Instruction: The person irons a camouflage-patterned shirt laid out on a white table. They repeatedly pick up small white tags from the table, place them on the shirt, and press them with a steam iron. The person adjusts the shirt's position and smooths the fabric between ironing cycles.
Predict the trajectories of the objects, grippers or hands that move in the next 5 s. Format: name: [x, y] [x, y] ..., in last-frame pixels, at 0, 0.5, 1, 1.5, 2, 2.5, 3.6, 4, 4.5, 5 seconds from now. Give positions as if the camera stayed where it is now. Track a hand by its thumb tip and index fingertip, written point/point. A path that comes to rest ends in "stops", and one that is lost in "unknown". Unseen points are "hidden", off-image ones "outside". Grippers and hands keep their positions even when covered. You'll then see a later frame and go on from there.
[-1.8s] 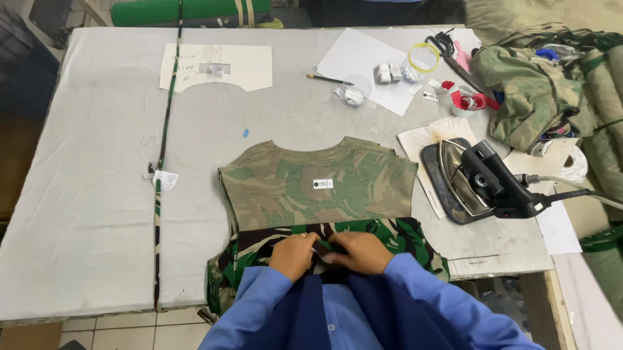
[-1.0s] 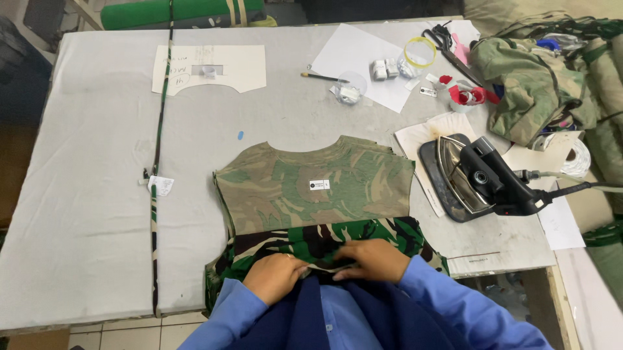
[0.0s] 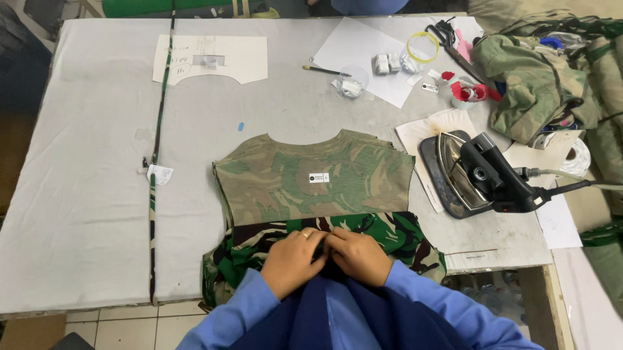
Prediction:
camouflage shirt panel: [321, 235] [317, 237] [320, 192] [316, 176] [313, 168] [312, 174] stops
small white tag: hidden hidden hidden hidden hidden hidden [359, 83] [329, 189] [310, 161] [319, 185]
left hand: [326, 256]/[323, 237] [260, 259]/[262, 255] [255, 206]/[248, 210] [264, 160]/[253, 160] [299, 187]/[297, 165] [278, 168]/[264, 149] [279, 168]/[265, 150] [330, 182]/[329, 185] [308, 156]/[307, 151] [311, 186]/[299, 165]
right hand: [337, 252]/[331, 250] [398, 233]/[389, 226] [400, 188]/[398, 176] [373, 150]/[377, 148] [367, 146]/[377, 135] [354, 98]/[358, 96] [360, 83]/[361, 81] [344, 182]/[345, 179] [355, 170]/[356, 165] [326, 183]/[326, 178]

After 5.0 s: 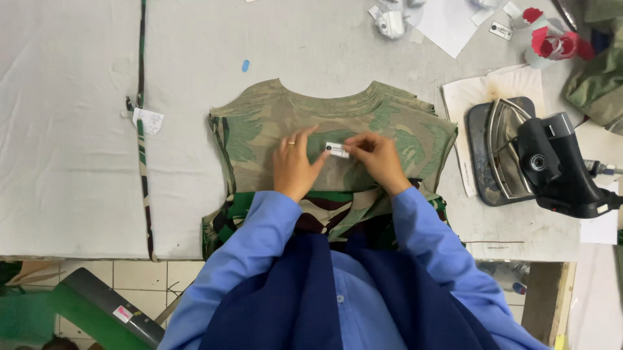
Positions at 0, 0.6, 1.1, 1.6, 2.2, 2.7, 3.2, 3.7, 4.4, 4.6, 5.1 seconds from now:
black steam iron: [547, 162] [547, 162] [547, 162] [439, 134] [502, 142] [547, 167] stops
camouflage shirt panel: hidden hidden hidden hidden [328, 212] [328, 213] [330, 162] [327, 149] stops
left hand: [327, 154]/[315, 126] [323, 145]/[288, 107] [299, 134]/[277, 105] [238, 111]/[231, 100] [323, 226]/[316, 194] [319, 211]/[311, 207] [261, 151]/[262, 149] [255, 114]/[245, 111] [287, 125]/[266, 99] stops
right hand: [345, 149]/[345, 143] [347, 144]/[368, 135] [439, 131]/[472, 108] [402, 136]/[416, 110] [476, 110]/[497, 106] [348, 237]/[340, 197] [403, 154]/[407, 138] [409, 112]/[414, 110] [403, 19]/[404, 24] [399, 15]/[399, 16] outside

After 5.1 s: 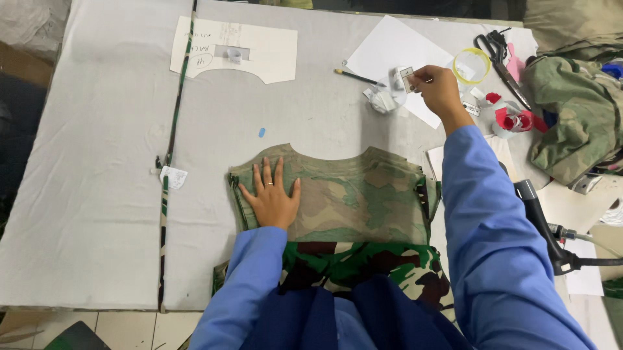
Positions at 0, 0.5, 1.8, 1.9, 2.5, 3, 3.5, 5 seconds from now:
black steam iron: [535, 222] [535, 222] [535, 222] [535, 222] [517, 218] [332, 200] [502, 208] [520, 218]
camouflage shirt panel: hidden hidden hidden hidden hidden hidden [334, 271] [342, 258]
small white tag: [408, 80] [386, 183] [340, 198] stops
left hand: [297, 182]/[280, 161] [299, 183]/[283, 162] [330, 204]/[307, 172] [330, 203]/[307, 172] [266, 186]/[252, 166] [255, 186]/[247, 168] [217, 255]/[212, 243] [354, 287]/[341, 283]
right hand: [411, 81]/[414, 76] [386, 184]/[388, 175] [351, 201]/[371, 195] [351, 202]/[371, 195] [518, 193]/[530, 201] [302, 215]/[312, 191] [494, 171]/[516, 175] [362, 286]/[369, 281]

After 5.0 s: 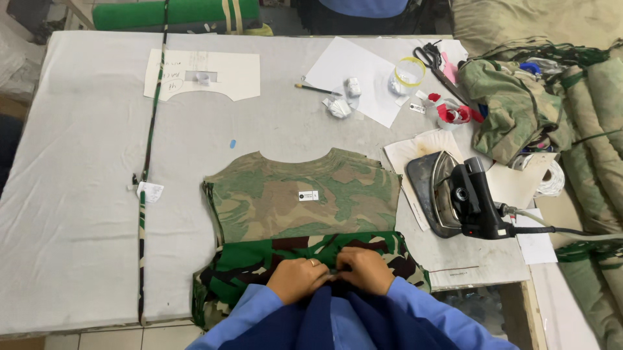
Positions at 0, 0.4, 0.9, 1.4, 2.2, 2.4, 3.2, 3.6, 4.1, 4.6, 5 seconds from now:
clear plastic cup of tags: [341, 105] [341, 105] [341, 105] [341, 105] [341, 105] [335, 115] [317, 137] [313, 134] stops
camouflage shirt panel: [316, 253] [316, 253] [318, 258] [305, 202] stops
small white tag: hidden hidden hidden hidden hidden hidden hidden [313, 119] [314, 179] [305, 196] [306, 196]
left hand: [329, 277]/[318, 276] [326, 284]/[316, 281] [258, 278]/[265, 269] [254, 182]/[240, 177] [292, 197]/[292, 179] [286, 193]/[282, 175] [326, 154]/[311, 119] [319, 151]/[302, 116] [295, 204]/[283, 180] [296, 202]/[265, 177] [296, 201]/[266, 176]
right hand: [338, 277]/[343, 271] [334, 280]/[332, 279] [381, 256]/[375, 252] [355, 169]/[369, 168] [340, 113]/[347, 112] [335, 128]/[340, 114] [320, 139]/[320, 132] [319, 118]/[317, 119] [319, 175]/[321, 170] [313, 201]/[332, 193] [313, 200]/[333, 192]

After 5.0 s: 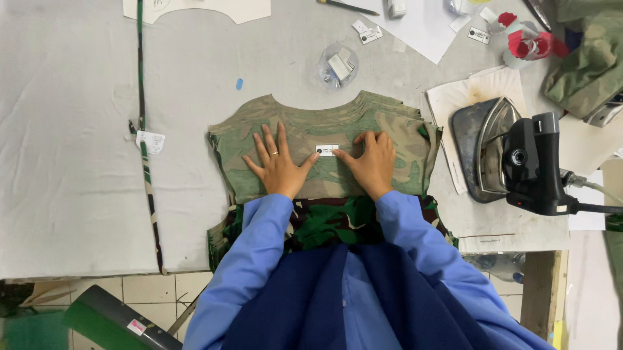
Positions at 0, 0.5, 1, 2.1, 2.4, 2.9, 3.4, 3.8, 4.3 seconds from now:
black steam iron: [527, 159] [528, 158] [322, 156] [519, 147] stops
camouflage shirt panel: hidden hidden hidden [326, 215] [328, 209] [327, 154] stops
small white tag: hidden hidden hidden hidden hidden hidden hidden [342, 74] [331, 113]
left hand: [315, 155]/[280, 124] [260, 141]/[239, 121] [233, 142]/[224, 125] [340, 240]/[334, 226] [305, 215]/[309, 211] [265, 134]/[258, 130] [313, 153]/[311, 129] [270, 137]/[246, 115] [322, 122]/[307, 99]
right hand: [335, 155]/[359, 146] [536, 123]/[552, 135] [286, 173]/[302, 145] [346, 240]/[349, 238] [346, 242]/[356, 218] [402, 126]/[408, 127] [348, 72]/[351, 66] [341, 68]/[345, 62] [332, 114]/[329, 105]

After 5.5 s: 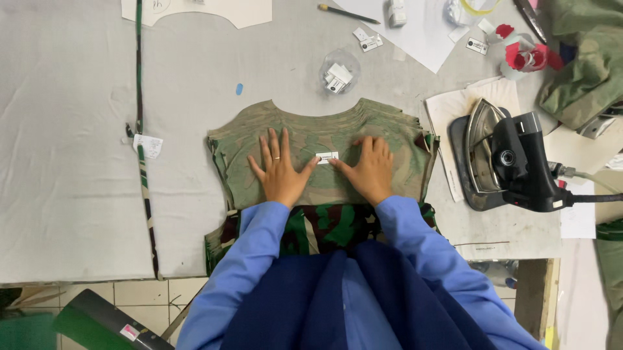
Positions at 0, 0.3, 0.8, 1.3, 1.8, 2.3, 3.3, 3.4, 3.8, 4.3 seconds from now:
black steam iron: [515, 157] [515, 157] [515, 157] [499, 152] [321, 161] [504, 161] [517, 167] stops
camouflage shirt panel: hidden hidden hidden hidden hidden [328, 227] [330, 224] [330, 227] [330, 229] [322, 169]
left hand: [316, 161]/[286, 132] [318, 163]/[282, 128] [318, 165]/[284, 127] [253, 141]/[243, 126] [246, 154]/[230, 133] [325, 242]/[318, 240] [326, 243]/[323, 241] [330, 248]/[322, 248] [292, 244]/[297, 245] [249, 143]/[244, 136]
right hand: [333, 164]/[359, 148] [336, 164]/[363, 148] [338, 162]/[363, 147] [489, 123]/[513, 121] [295, 173]/[300, 149] [506, 124]/[523, 129] [345, 256]/[343, 243] [347, 247]/[347, 244] [378, 243]/[365, 235] [411, 131]/[408, 123]

